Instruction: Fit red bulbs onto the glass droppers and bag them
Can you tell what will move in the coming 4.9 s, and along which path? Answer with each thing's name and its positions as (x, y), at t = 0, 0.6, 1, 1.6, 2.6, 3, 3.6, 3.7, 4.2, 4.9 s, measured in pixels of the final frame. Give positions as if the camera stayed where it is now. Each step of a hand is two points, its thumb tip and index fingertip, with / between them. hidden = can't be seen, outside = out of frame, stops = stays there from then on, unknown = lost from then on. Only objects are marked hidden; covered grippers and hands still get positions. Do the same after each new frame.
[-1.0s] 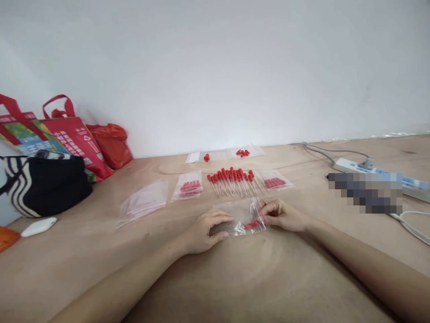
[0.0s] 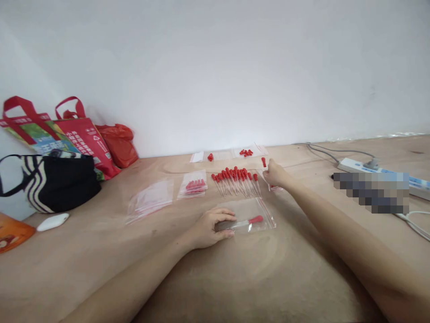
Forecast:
glass dropper with red bulb: (267, 173) (274, 196) (256, 208) (245, 218) (245, 218) (245, 218) hidden hidden hidden hidden
glass dropper with red bulb: hidden (257, 183) (257, 183) (257, 183) (279, 191) (265, 200) (246, 212) (245, 212) (242, 216) (242, 216)
glass dropper with red bulb: hidden hidden hidden hidden hidden hidden hidden hidden (252, 182) (271, 179)
left hand: (234, 234)/(239, 221) (233, 234)/(236, 209) (234, 233)/(236, 205) (234, 233)/(237, 211) unknown
right hand: (263, 174)/(263, 166) (272, 190)/(281, 183) (265, 202)/(267, 201) (265, 192)/(266, 193) (283, 182)/(289, 181) (273, 191)/(277, 191) (256, 205)/(256, 207) (256, 206)/(256, 207) (261, 185)/(265, 187) (270, 174)/(274, 161)

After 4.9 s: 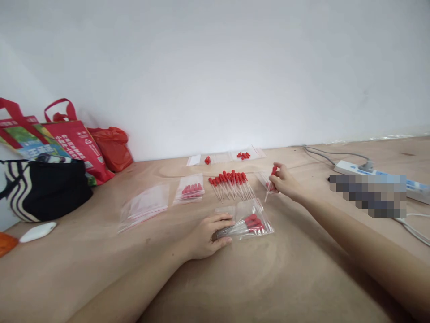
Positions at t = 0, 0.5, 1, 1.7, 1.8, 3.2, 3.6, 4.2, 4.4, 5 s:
glass dropper with red bulb: (270, 183) (271, 195) (277, 197) (277, 196) (278, 195) (243, 213) stops
glass dropper with red bulb: hidden hidden hidden hidden hidden hidden hidden (248, 185) (248, 185) (259, 180)
right hand: (269, 179)/(272, 165) (273, 190)/(279, 188) (279, 191)/(287, 187) (279, 189)/(286, 186) (281, 189)/(288, 185) (254, 206)/(254, 208) (256, 215)/(258, 220) (258, 194)/(261, 193) (249, 184)/(251, 179) (258, 177)/(265, 163)

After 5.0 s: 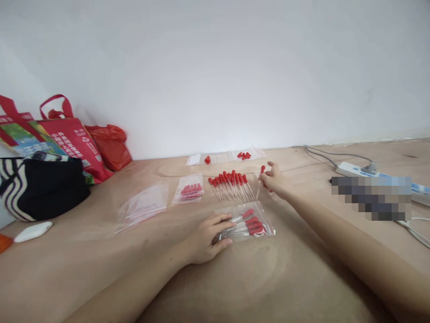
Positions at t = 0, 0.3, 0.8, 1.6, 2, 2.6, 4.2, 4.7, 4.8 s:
clear zip bag: (245, 222) (245, 222) (245, 221) (243, 221) (243, 222) (244, 222) (283, 183) stops
glass dropper with red bulb: (260, 181) (276, 193) (255, 214) (245, 219) (244, 221) hidden hidden hidden hidden
left hand: (230, 242)/(238, 226) (231, 242)/(237, 227) (230, 241)/(236, 224) (231, 242)/(238, 224) (230, 241)/(238, 224) (230, 241)/(238, 222) (187, 197)/(185, 188) (159, 203)/(156, 209) unknown
right hand: (259, 178)/(266, 164) (276, 189)/(282, 177) (265, 203)/(270, 201) (255, 211)/(258, 209) (256, 213)/(260, 212) (253, 212)/(257, 216) (290, 184)/(299, 180) (240, 181)/(241, 183) (239, 182)/(240, 185)

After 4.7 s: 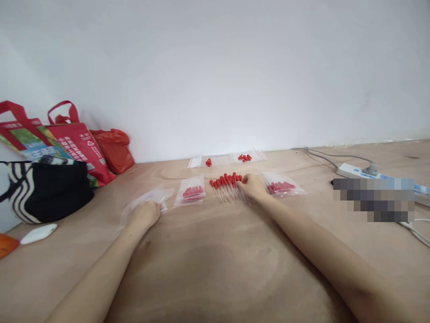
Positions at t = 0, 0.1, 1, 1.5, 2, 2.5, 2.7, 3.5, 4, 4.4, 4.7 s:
clear zip bag: (149, 199) (156, 202) (243, 236) (242, 234) (241, 233) (242, 233) (241, 234) (240, 231) (245, 225) stops
glass dropper with red bulb: (247, 188) (247, 189) (278, 203) (273, 210) (271, 211) (278, 211) (276, 211) (257, 226) (259, 222) (249, 233) (244, 230)
right hand: (241, 183)/(242, 185) (240, 184)/(241, 187) (273, 202)/(279, 185) (269, 204)/(275, 194) (272, 201)/(278, 200) (280, 196)/(288, 197) (279, 197)/(287, 198) (265, 224)/(269, 218) (268, 225)/(272, 219) (269, 226)/(265, 235) (262, 213)/(266, 222)

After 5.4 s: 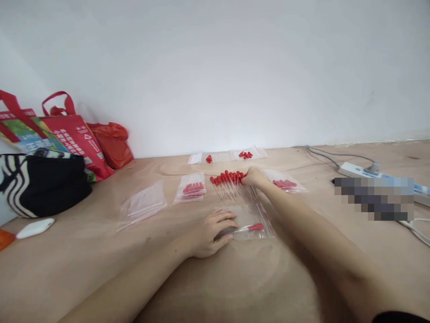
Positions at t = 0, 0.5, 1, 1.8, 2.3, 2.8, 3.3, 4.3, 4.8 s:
glass dropper with red bulb: (252, 187) (279, 197) (274, 203) (248, 218) (243, 222) stops
glass dropper with red bulb: hidden hidden hidden hidden hidden (251, 187) (280, 195) (248, 216) (240, 215)
left hand: (231, 238)/(240, 230) (231, 237)/(241, 229) (231, 237)/(242, 221) (231, 237)/(241, 215) (232, 237)/(242, 222) unknown
right hand: (245, 183)/(244, 182) (278, 191)/(281, 176) (276, 196)/(280, 192) (261, 211)/(262, 211) (261, 194)/(262, 196) (246, 185)/(247, 183) (278, 187)/(284, 176) (255, 211)/(261, 213) (252, 186)/(253, 182)

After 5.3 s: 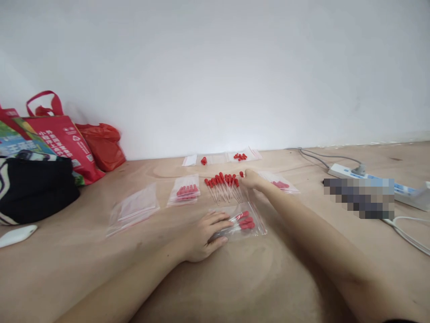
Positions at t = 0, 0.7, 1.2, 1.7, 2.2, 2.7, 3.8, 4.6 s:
glass dropper with red bulb: (245, 184) (270, 199) (253, 211) (241, 220) hidden hidden hidden hidden
glass dropper with red bulb: hidden hidden hidden hidden (239, 188) (239, 189) (258, 201) (238, 215)
left hand: (225, 240)/(236, 225) (226, 239)/(235, 225) (226, 238)/(233, 215) (226, 239)/(233, 215) (226, 240)/(235, 221) (226, 240)/(235, 221) (226, 240)/(234, 218) (226, 238)/(235, 217)
right hand: (240, 180)/(240, 179) (269, 194)/(276, 188) (257, 207)/(260, 209) (253, 212)/(255, 215) (248, 187)/(249, 187) (235, 181)/(238, 179) (266, 193)/(268, 191) (245, 208)/(248, 209)

